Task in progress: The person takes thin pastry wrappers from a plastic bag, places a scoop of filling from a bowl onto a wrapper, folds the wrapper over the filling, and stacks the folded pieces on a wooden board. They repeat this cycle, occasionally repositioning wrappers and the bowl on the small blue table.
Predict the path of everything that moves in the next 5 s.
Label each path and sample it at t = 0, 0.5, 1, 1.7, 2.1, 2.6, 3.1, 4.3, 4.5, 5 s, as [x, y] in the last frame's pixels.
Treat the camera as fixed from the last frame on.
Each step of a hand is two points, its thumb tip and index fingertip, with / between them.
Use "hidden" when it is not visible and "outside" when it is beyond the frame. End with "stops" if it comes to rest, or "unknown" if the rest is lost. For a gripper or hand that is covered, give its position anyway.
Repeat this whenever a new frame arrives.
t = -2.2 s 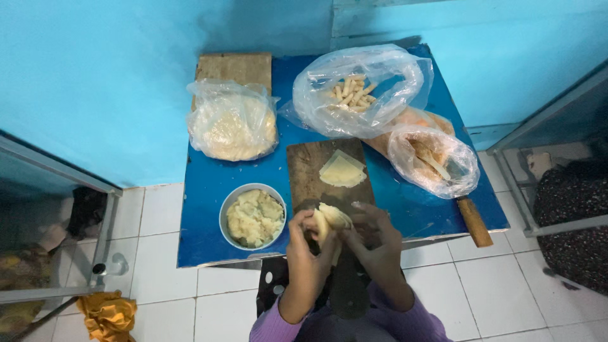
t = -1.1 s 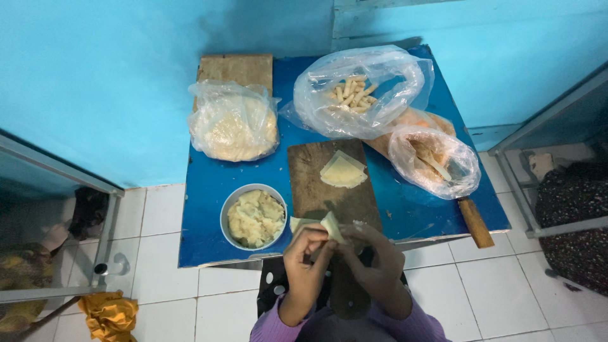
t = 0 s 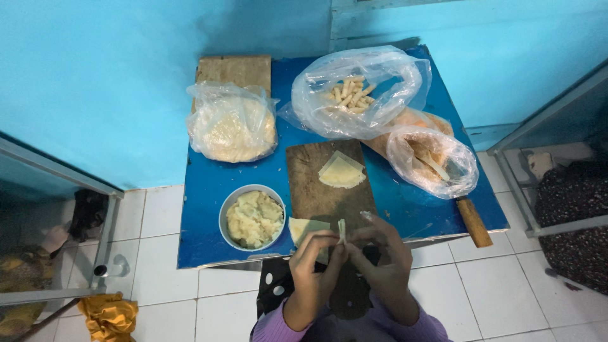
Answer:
thick stack of pastry wrappers: [342, 234] [341, 232] [340, 235] [343, 238] [340, 239] [330, 237] [329, 237] [325, 239] [321, 240] [334, 245]
single thin pastry wrapper: hidden hidden hidden hidden hidden [351, 234] [359, 239] [346, 234] [348, 236] [371, 219]
left hand: [341, 245]/[335, 241] [343, 247]/[337, 242] [339, 247]/[334, 246] [334, 249]/[331, 243] [330, 247]/[328, 242] [324, 238]/[317, 240] [326, 246]/[316, 242] [316, 235]/[314, 233] [306, 234]/[304, 232] [319, 240]/[315, 236]
right hand: [349, 249]/[369, 214] [351, 246]/[366, 213] [348, 247]/[359, 215] [356, 239]/[370, 212] [348, 242]/[363, 210] [350, 239]/[365, 211] [352, 236]/[370, 208] [341, 246]/[358, 211] [351, 237]/[359, 205] [378, 179]/[397, 153]

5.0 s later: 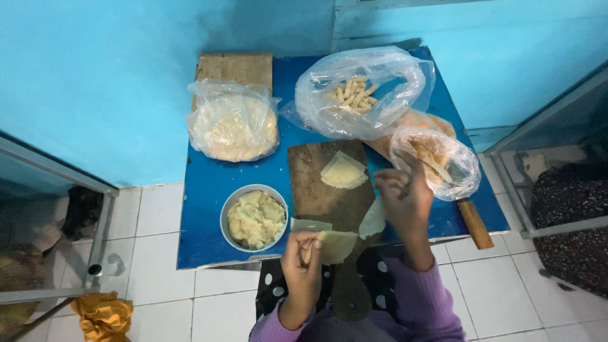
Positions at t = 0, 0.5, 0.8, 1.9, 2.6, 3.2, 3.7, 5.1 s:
thick stack of pastry wrappers: [334, 246] [333, 245] [330, 245] [332, 246] [332, 246] [327, 243] [344, 225] [340, 227]
single thin pastry wrapper: [372, 219] [368, 180] [340, 192] [339, 185] stops
left hand: [319, 241]/[315, 237] [318, 241]/[315, 238] [315, 241]/[313, 238] [317, 242]/[316, 239] [317, 242]/[315, 239] [318, 240]/[313, 236] [334, 243]/[333, 236] [337, 247]/[326, 237]
right hand: [379, 180]/[398, 154] [369, 159]/[375, 148] [366, 171]/[363, 154] [352, 174]/[351, 150] [364, 185]/[363, 161] [342, 244]/[347, 221] [345, 248]/[358, 225] [342, 242]/[356, 220]

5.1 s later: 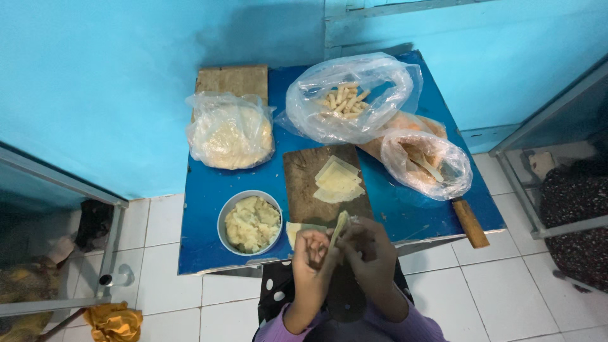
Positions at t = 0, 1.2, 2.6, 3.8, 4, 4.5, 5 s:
thick stack of pastry wrappers: [339, 230] [332, 240] [293, 264] [270, 257] [296, 252] [312, 237] [312, 237]
thin stack of pastry wrappers: [302, 231] [302, 231] [302, 231] [308, 238] [331, 227] [342, 226] [342, 240]
single thin pastry wrapper: hidden [349, 243] [341, 178] [343, 201] stops
left hand: [336, 250]/[325, 240] [325, 247]/[318, 246] [289, 258]/[283, 256] [261, 267]/[254, 268] [291, 255]/[283, 253] [342, 250]/[333, 237] [338, 264]/[331, 257]
right hand: [341, 246]/[354, 223] [347, 252]/[360, 212] [345, 184]/[338, 169] [316, 256]/[307, 234] [345, 233]/[352, 211] [356, 245]/[370, 231] [356, 250]/[364, 219]

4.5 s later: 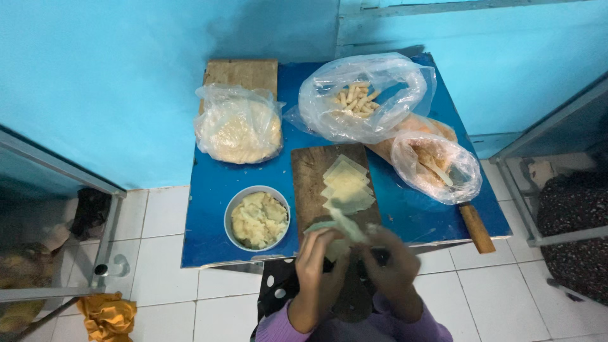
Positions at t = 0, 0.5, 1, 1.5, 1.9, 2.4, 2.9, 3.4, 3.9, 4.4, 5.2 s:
thick stack of pastry wrappers: [326, 236] [326, 236] [326, 236] [326, 236] [326, 236] [326, 236] [339, 236] [324, 254] [314, 255] [333, 238] [330, 247]
thin stack of pastry wrappers: [348, 226] [346, 239] [322, 241] [320, 239] [323, 234] [335, 254] [380, 228] [345, 221] [346, 220] [353, 215] [353, 215]
single thin pastry wrapper: hidden [355, 242] [390, 208] [342, 204] [348, 208] [349, 209] [349, 209] hidden hidden hidden hidden
left hand: [346, 249]/[338, 236] [341, 263]/[334, 256] [324, 245]/[326, 232] [322, 242]/[318, 240] [318, 244]/[313, 239] [340, 266]/[333, 258] [338, 246]/[321, 216] [325, 264]/[313, 253] [313, 261]/[298, 261] [334, 265]/[327, 258] [324, 253]/[322, 251]
right hand: [358, 245]/[373, 232] [358, 250]/[368, 219] [399, 208]/[415, 188] [352, 216]/[352, 205] [364, 226]/[362, 208] [352, 254]/[351, 219] [380, 227]/[396, 194] [353, 212]/[356, 179] [356, 214]/[366, 184] [336, 269]/[348, 238] [348, 250]/[356, 226]

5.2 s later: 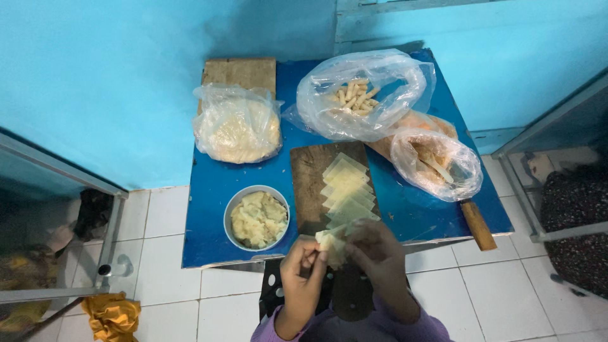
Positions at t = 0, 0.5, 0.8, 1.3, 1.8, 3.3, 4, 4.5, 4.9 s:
thick stack of pastry wrappers: [330, 246] [320, 245] [304, 249] [297, 248] [323, 252] [305, 166] stops
single thin pastry wrapper: [348, 233] [350, 235] [365, 209] [352, 221] [349, 228] stops
left hand: [325, 252]/[323, 250] [303, 251]/[305, 247] [283, 252]/[285, 249] [278, 253]/[281, 248] [306, 252]/[304, 250] [290, 236]/[227, 218] stops
right hand: [349, 248]/[357, 224] [372, 229]/[374, 212] [397, 209]/[412, 201] [354, 241]/[364, 230] [345, 260]/[349, 209] [291, 238]/[282, 233] [288, 246]/[274, 235] [294, 238]/[285, 229] [297, 244]/[282, 240]

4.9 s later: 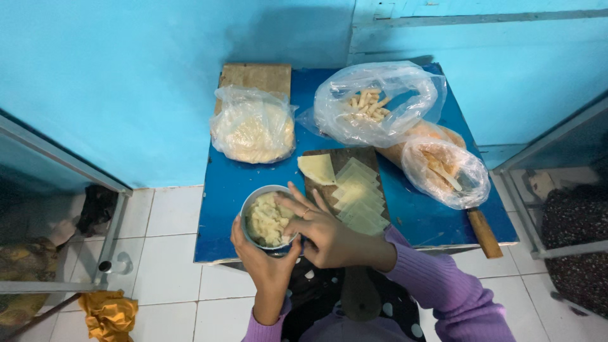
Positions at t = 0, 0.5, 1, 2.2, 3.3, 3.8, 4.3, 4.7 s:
left hand: [298, 235]/[237, 218] [298, 238]/[237, 219] [297, 238]/[236, 221] [297, 238]/[239, 221] [358, 284]/[348, 244] [358, 275]/[351, 234] stops
right hand: [304, 245]/[291, 240] [305, 245]/[298, 235] [312, 247]/[297, 242] [309, 239]/[302, 234] [381, 229]/[364, 214] [362, 241]/[363, 215] [366, 253]/[357, 224] [366, 237]/[359, 209]

